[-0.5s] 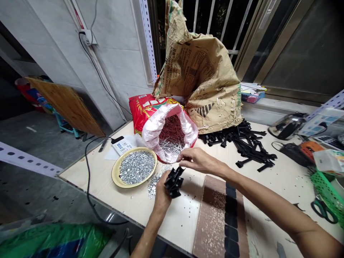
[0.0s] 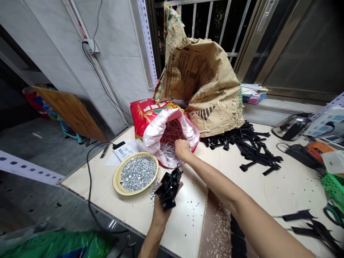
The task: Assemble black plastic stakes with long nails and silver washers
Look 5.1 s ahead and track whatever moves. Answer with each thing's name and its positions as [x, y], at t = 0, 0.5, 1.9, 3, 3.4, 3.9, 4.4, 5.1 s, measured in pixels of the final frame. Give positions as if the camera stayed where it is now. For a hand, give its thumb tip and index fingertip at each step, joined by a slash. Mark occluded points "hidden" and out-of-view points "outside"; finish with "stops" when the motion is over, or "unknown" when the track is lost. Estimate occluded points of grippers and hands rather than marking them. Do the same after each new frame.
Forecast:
bunch of black plastic stakes: [173, 185] [169, 183] [181, 185] [170, 176] [175, 179] [170, 180] [173, 179] [175, 180]
right hand: [177, 146]/[178, 146] [184, 146]/[185, 139] [181, 171]/[173, 171] [187, 162]/[184, 161] [179, 175]/[177, 168] [174, 157]/[175, 158] [178, 141]/[178, 135] [175, 156]/[174, 156]

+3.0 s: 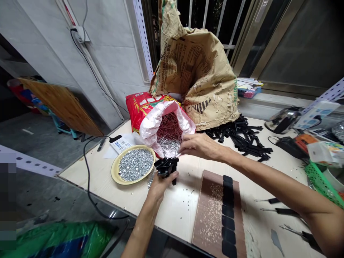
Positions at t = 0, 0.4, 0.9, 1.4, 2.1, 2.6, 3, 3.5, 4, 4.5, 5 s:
bunch of black plastic stakes: [167, 167] [171, 169] [166, 171] [170, 169] [171, 170] [168, 169] [175, 168] [178, 167] [184, 170] [189, 163] [204, 162]
long silver nail: hidden hidden hidden hidden hidden [172, 136] [176, 153] hidden hidden hidden hidden
left hand: [178, 172]/[173, 167] [184, 175]/[180, 169] [177, 175]/[173, 168] [180, 175]/[177, 171] [181, 177]/[178, 173] [179, 175]/[175, 173] [186, 176]/[181, 171] [190, 176]/[184, 171] [196, 176]/[190, 173] [202, 174]/[198, 164] [213, 174]/[208, 159]
right hand: [182, 153]/[180, 152] [174, 164]/[172, 158] [171, 149]/[171, 151] [174, 134]/[174, 127] [171, 148]/[171, 148] [174, 135]/[172, 134] [180, 147]/[181, 142] [190, 160]/[184, 161] [189, 166]/[177, 160] [198, 170]/[190, 165] [202, 165]/[198, 156]

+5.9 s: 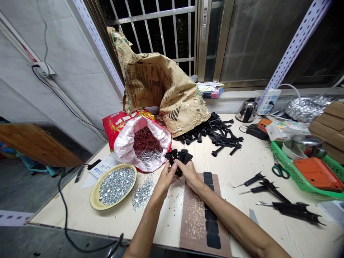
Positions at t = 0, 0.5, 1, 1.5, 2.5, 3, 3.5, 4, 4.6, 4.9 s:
bunch of black plastic stakes: [179, 158] [170, 156] [166, 160] [197, 152] [199, 154] stops
black plastic stake with nail: hidden hidden hidden hidden [201, 178] [204, 173] [208, 181] [211, 181] [213, 182] [219, 184]
left hand: [177, 163]/[176, 159] [170, 158]/[170, 154] [178, 161]/[173, 156] [196, 161]/[194, 147] [201, 192]/[204, 173] [175, 181]/[178, 182] [179, 176]/[179, 177] [183, 176]/[183, 176] [188, 176]/[187, 176] [196, 179]/[195, 179]
right hand: [175, 159]/[174, 161] [167, 163]/[164, 160] [168, 182]/[163, 158] [217, 153]/[214, 147] [195, 171]/[190, 173] [198, 172]/[195, 169] [190, 180]/[186, 176] [193, 179]/[190, 177] [194, 178]/[194, 178] [204, 180]/[203, 180]

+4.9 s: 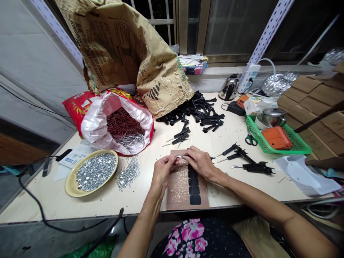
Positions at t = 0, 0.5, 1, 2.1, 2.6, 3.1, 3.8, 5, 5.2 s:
black plastic stake with nail: [199, 158] [210, 162] [214, 149] hidden hidden hidden hidden hidden hidden
black plastic stake with nail: hidden hidden hidden hidden [182, 135] [180, 139] [183, 152] [192, 155] [199, 161]
left hand: [178, 156]/[178, 157] [176, 157]/[174, 151] [176, 156]/[173, 151] [172, 160]/[171, 155] [134, 166]/[136, 164] [143, 166]/[146, 166] [151, 155]/[152, 156] [166, 155]/[166, 155] [178, 158]/[178, 160]
right hand: [186, 156]/[185, 156] [199, 161]/[198, 164] [200, 161]/[199, 165] [181, 142]/[182, 142] [173, 139]/[174, 140] [166, 142]/[162, 141] [166, 155]/[162, 154] [174, 156]/[173, 156] [186, 159]/[184, 159]

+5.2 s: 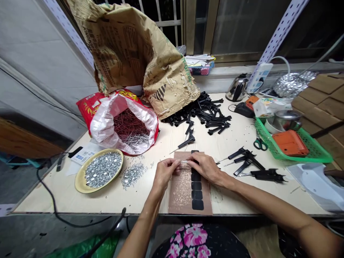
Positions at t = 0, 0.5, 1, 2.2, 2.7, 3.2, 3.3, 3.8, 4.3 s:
black plastic stake with nail: [203, 164] [220, 175] [216, 168] hidden hidden hidden hidden hidden hidden
black plastic stake with nail: hidden hidden hidden [213, 167] [192, 177] [187, 160] [186, 158] stops
left hand: [181, 160]/[181, 162] [178, 157]/[174, 151] unknown
right hand: [189, 162]/[187, 162] [204, 172]/[204, 176] [204, 165]/[203, 171] [193, 157]/[195, 171] [174, 171]/[174, 173] [174, 161]/[170, 162] [172, 159]/[169, 159] [169, 159]/[165, 158] [171, 158]/[168, 157]

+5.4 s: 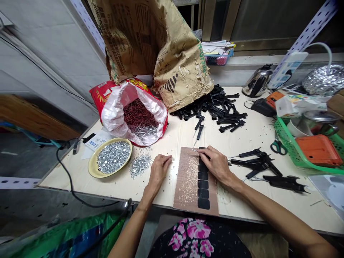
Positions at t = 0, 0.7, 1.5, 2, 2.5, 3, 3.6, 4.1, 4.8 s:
black plastic stake with nail: [214, 158] [212, 160] [210, 160] [210, 163] [226, 167] [229, 168] [229, 159] [226, 172] hidden
left hand: [170, 160]/[173, 156] [177, 161]/[179, 160] [183, 155]/[182, 154] [189, 156]/[188, 156] [199, 157]/[199, 157] [188, 155]/[186, 148] [188, 155]/[186, 148] unknown
right hand: [202, 154]/[197, 152] [198, 157]/[194, 155] [191, 157]/[191, 158] [195, 160]/[192, 160] [211, 161]/[207, 159] [215, 173]/[212, 175] [212, 164]/[210, 168] [212, 174]/[209, 175] [195, 143]/[197, 143]

